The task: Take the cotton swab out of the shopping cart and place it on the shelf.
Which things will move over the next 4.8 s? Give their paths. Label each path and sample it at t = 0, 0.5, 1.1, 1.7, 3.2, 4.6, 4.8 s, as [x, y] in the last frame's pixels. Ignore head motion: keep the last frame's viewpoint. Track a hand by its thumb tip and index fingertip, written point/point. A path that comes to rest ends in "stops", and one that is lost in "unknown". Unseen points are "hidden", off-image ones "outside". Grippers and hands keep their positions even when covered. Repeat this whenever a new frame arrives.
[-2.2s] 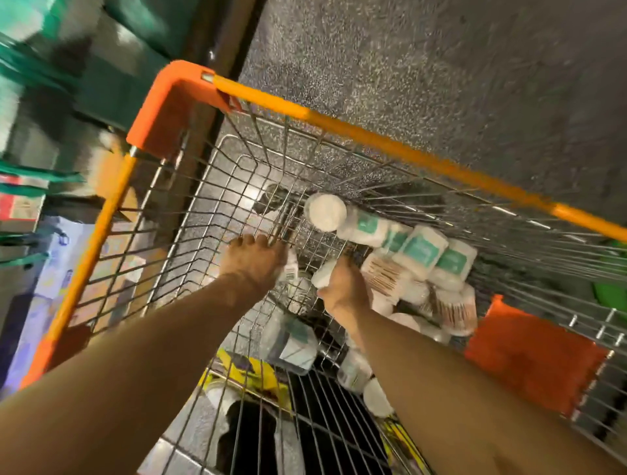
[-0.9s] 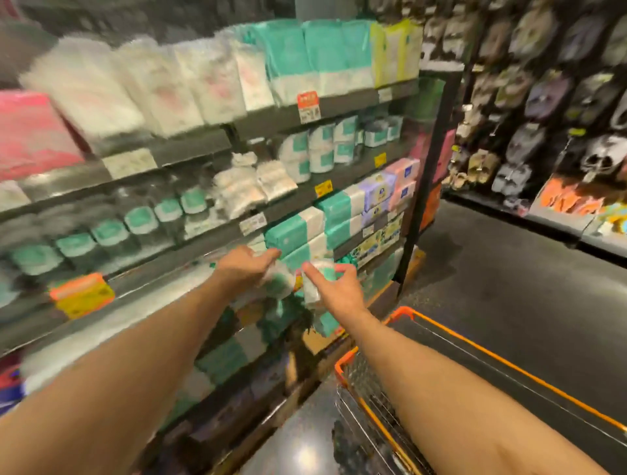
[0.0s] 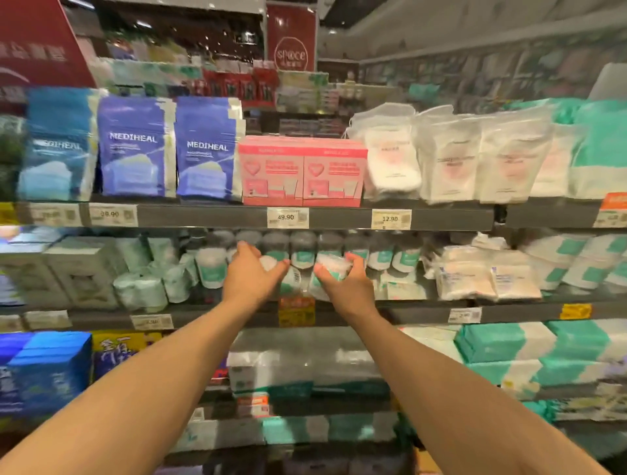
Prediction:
cotton swab tub with teal label: [329, 274] [313, 270] [307, 271] [301, 267] hidden hidden hidden
left hand: [289, 261]/[260, 257] [289, 270]/[279, 265] [266, 271]/[276, 254] [258, 264]/[274, 246] outside outside outside
right hand: [317, 266]/[342, 256] [302, 278]/[319, 257] [313, 257]/[317, 259] [306, 250]/[314, 254] outside outside outside

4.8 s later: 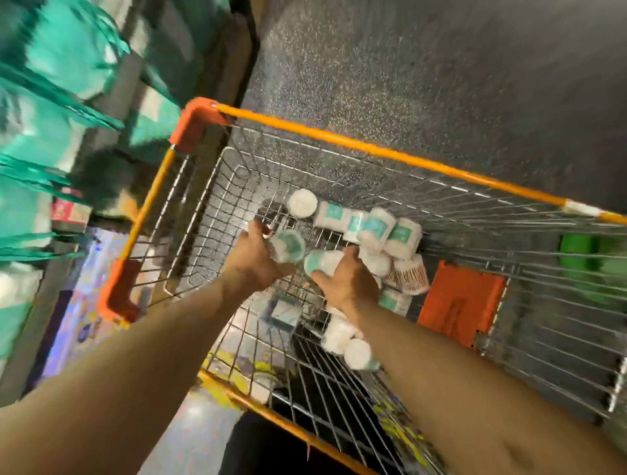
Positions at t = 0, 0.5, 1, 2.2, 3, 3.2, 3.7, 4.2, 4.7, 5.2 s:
cotton swab tub with teal label: [286, 246] outside hidden hidden hidden hidden hidden hidden hidden hidden
cotton swab tub with teal label: [323, 263] [147, 293] hidden hidden hidden hidden hidden hidden hidden hidden
left hand: [293, 270]/[267, 233] [4, 378]/outside unknown
right hand: [312, 269]/[345, 254] [107, 283]/[176, 234] unknown

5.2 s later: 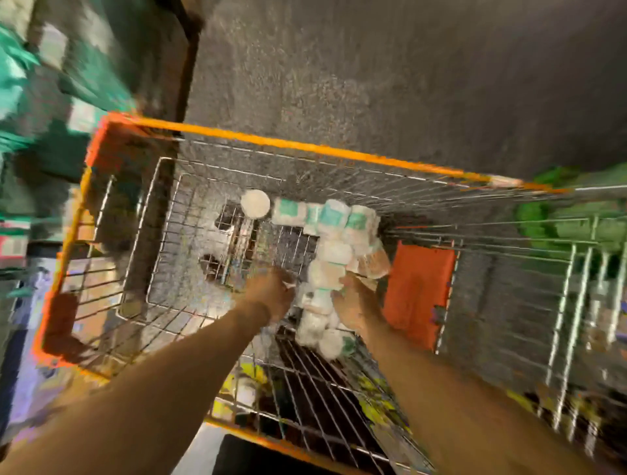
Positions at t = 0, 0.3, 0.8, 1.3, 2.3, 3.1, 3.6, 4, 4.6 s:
cotton swab tub with blue label: [326, 275] [326, 275] [287, 258] [266, 253] outside hidden hidden hidden hidden
cotton swab tub with blue label: [334, 252] [334, 252] [334, 252] [319, 258] outside hidden hidden hidden hidden
left hand: [294, 286]/[291, 280] [300, 275]/[299, 272] [298, 268]/[280, 242] [279, 264]/[256, 241] outside unknown
right hand: [334, 290]/[341, 281] [307, 275]/[337, 267] [313, 241]/[308, 260] [312, 258]/[325, 244] outside/[11, 301] unknown

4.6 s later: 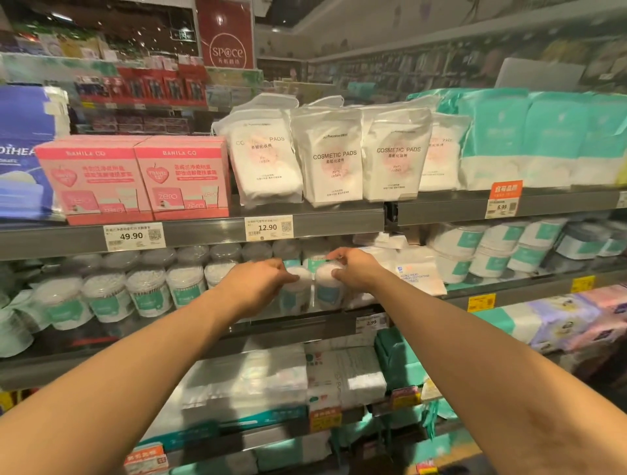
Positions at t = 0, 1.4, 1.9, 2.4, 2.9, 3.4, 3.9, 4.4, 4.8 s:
cotton swab tub with blue label: [295, 289] [293, 276] stops
cotton swab tub with blue label: [329, 285] [317, 272] stops
cotton swab tub with teal label: outside outside outside outside outside outside outside outside [289, 424]
cotton swab tub with teal label: outside outside outside outside outside outside outside outside [345, 455]
left hand: [280, 282]/[300, 272] [290, 275]/[303, 262] [408, 378]/[411, 378] outside outside outside outside outside/[443, 460] [294, 412]/[277, 385]
right hand: [334, 272]/[329, 259] [335, 257]/[332, 256] [437, 375]/[437, 383] outside outside outside outside outside [371, 414]/[375, 407]

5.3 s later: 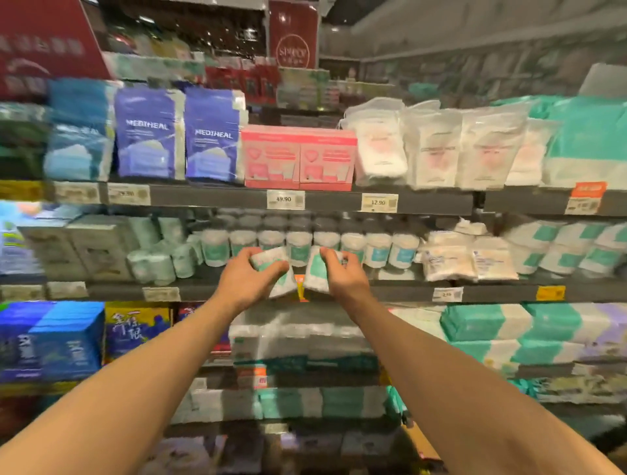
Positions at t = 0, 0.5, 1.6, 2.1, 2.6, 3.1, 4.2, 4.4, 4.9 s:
cotton swab tub with teal label: [274, 271] [210, 252] [210, 261] [204, 255] stops
cotton swab tub with teal label: [320, 269] [247, 243] [203, 250] [209, 258] stops
left hand: [287, 262]/[264, 254] [220, 256]/[195, 241] [192, 255]/[197, 245] [298, 276]/[298, 273] [542, 466]/[542, 464] outside outside outside outside
right hand: [319, 247]/[328, 263] [247, 241]/[267, 239] [232, 245]/[246, 248] [330, 281]/[330, 293] outside outside outside outside outside

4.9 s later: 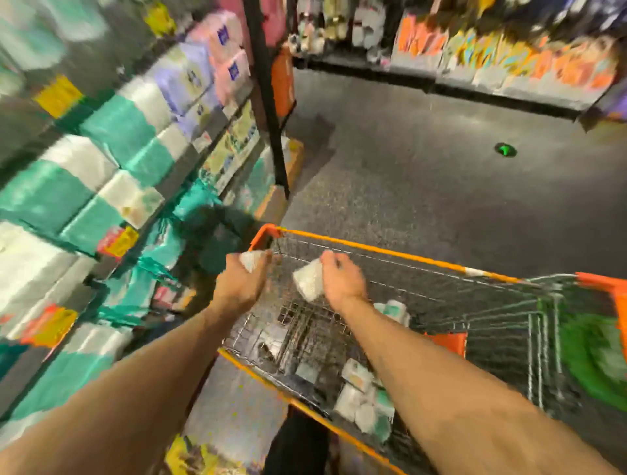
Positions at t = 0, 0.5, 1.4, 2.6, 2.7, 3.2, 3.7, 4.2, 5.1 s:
cotton swab tub with teal label: [252, 261] outside hidden hidden hidden hidden hidden hidden hidden
cotton swab tub with teal label: [310, 279] outside hidden outside outside outside hidden hidden hidden
left hand: [266, 252]/[244, 262] outside unknown
right hand: [328, 252]/[323, 263] [46, 214]/[64, 227] outside outside outside outside outside outside [373, 337]/[369, 343]

